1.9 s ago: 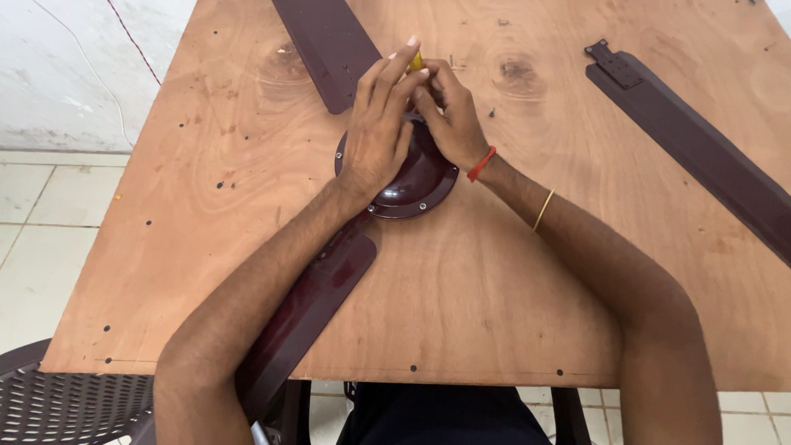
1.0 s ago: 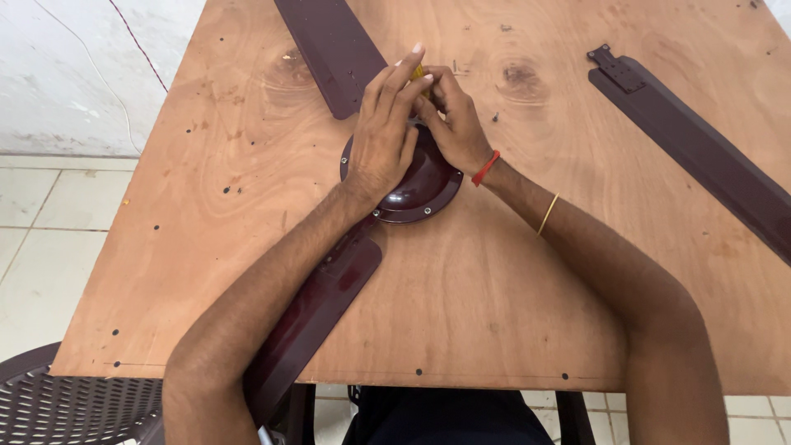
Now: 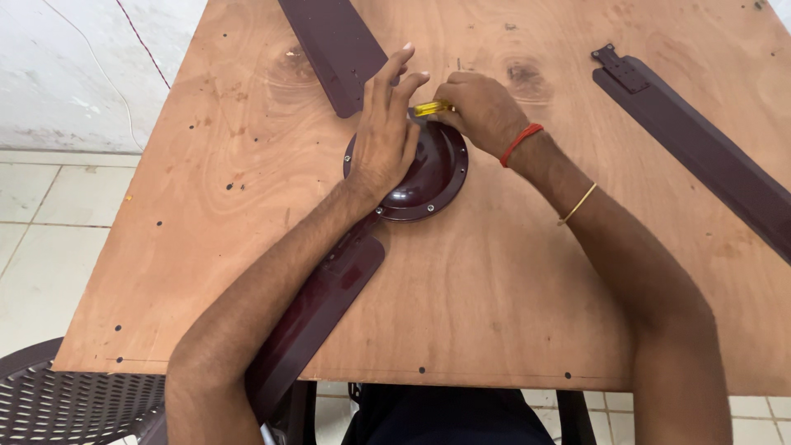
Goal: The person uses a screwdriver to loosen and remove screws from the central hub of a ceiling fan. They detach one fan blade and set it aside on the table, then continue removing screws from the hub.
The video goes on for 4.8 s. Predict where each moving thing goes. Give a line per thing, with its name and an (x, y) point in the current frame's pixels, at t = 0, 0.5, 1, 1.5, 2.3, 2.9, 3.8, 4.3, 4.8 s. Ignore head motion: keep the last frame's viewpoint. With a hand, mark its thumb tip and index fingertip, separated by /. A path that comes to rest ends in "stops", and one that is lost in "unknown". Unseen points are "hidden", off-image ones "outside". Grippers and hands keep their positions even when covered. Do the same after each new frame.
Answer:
yellow-handled screwdriver: (441, 108) (446, 94) (482, 77) (489, 99) (433, 132) (391, 172) (391, 175) (392, 173) (389, 167)
left hand: (406, 123)/(423, 76) (404, 122)/(423, 77) (403, 123)/(423, 79) (403, 124)/(422, 78) (406, 101)/(406, 58) (375, 77)/(412, 100) (389, 60)/(426, 91) (372, 95)/(413, 98) (378, 153)/(393, 156)
right hand: (433, 115)/(442, 108) (443, 99)/(446, 87) (480, 84)/(480, 73) (485, 111)/(486, 99) (426, 149)/(421, 122) (388, 186)/(381, 169) (390, 189)/(380, 175) (392, 189)/(386, 178) (389, 188)/(388, 175)

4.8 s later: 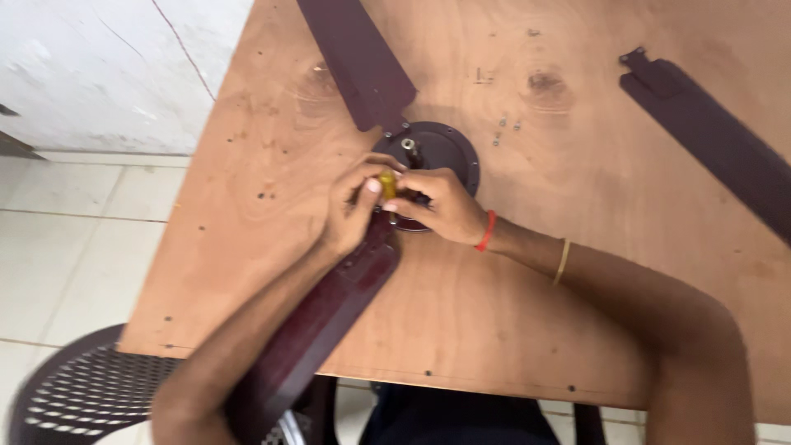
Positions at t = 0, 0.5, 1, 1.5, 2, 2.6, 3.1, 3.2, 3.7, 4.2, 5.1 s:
left hand: (376, 179)/(393, 178) (389, 184)/(388, 174) (384, 188)/(392, 179) (388, 189)/(396, 176) (386, 186)/(395, 176) (394, 194)/(393, 180) (397, 188)/(393, 170) (395, 189)/(391, 170) (386, 190)/(383, 164) (397, 188)/(391, 162) (385, 182)/(382, 160)
right hand: (388, 209)/(389, 196) (388, 206)/(398, 189) (386, 208)/(392, 191) (392, 208)/(396, 191) (392, 209)/(404, 187) stops

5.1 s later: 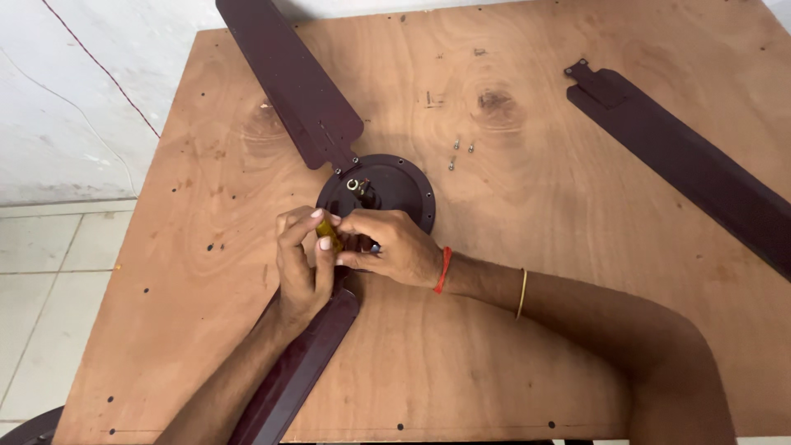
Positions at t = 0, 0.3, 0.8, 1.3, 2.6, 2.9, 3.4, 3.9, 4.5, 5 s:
yellow-handled screwdriver: (329, 235) (340, 240) (329, 235) (330, 242) (334, 247) (311, 246) (307, 243) (306, 242) stops
left hand: (326, 234)/(318, 213) (340, 245)/(332, 221) (333, 238)/(322, 219) (326, 250)/(320, 224) (327, 249)/(318, 227) (299, 241)/(281, 229) (296, 235)/(276, 226) stops
right hand: (341, 260)/(343, 234) (338, 258)/(351, 239) (338, 257)/(335, 246) (335, 259)/(343, 242) (340, 271)/(340, 243) (343, 281)/(343, 254) (349, 284)/(351, 273) (350, 280)/(346, 272) stops

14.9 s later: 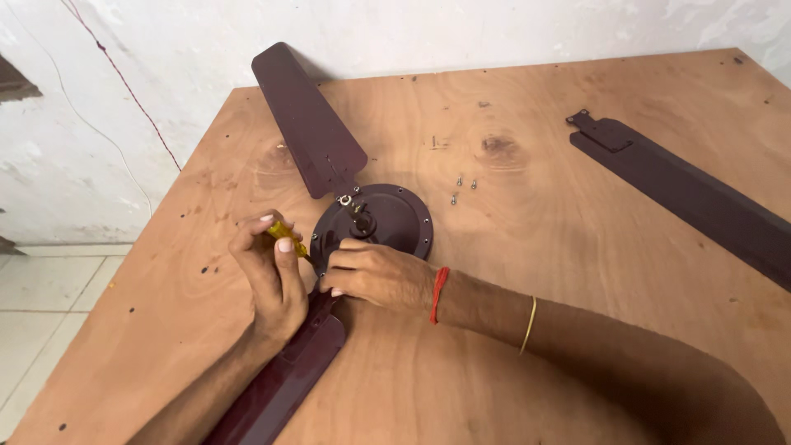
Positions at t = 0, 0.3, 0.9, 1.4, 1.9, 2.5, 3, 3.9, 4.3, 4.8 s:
right hand: (339, 297)/(328, 288) (338, 304)/(326, 298) (339, 311)/(326, 310) (334, 317)/(328, 299) (336, 307)/(328, 305) (334, 301)/(329, 295) (338, 307)/(328, 290) (334, 308)/(335, 287) (337, 300)/(341, 291) (333, 312)/(340, 288)

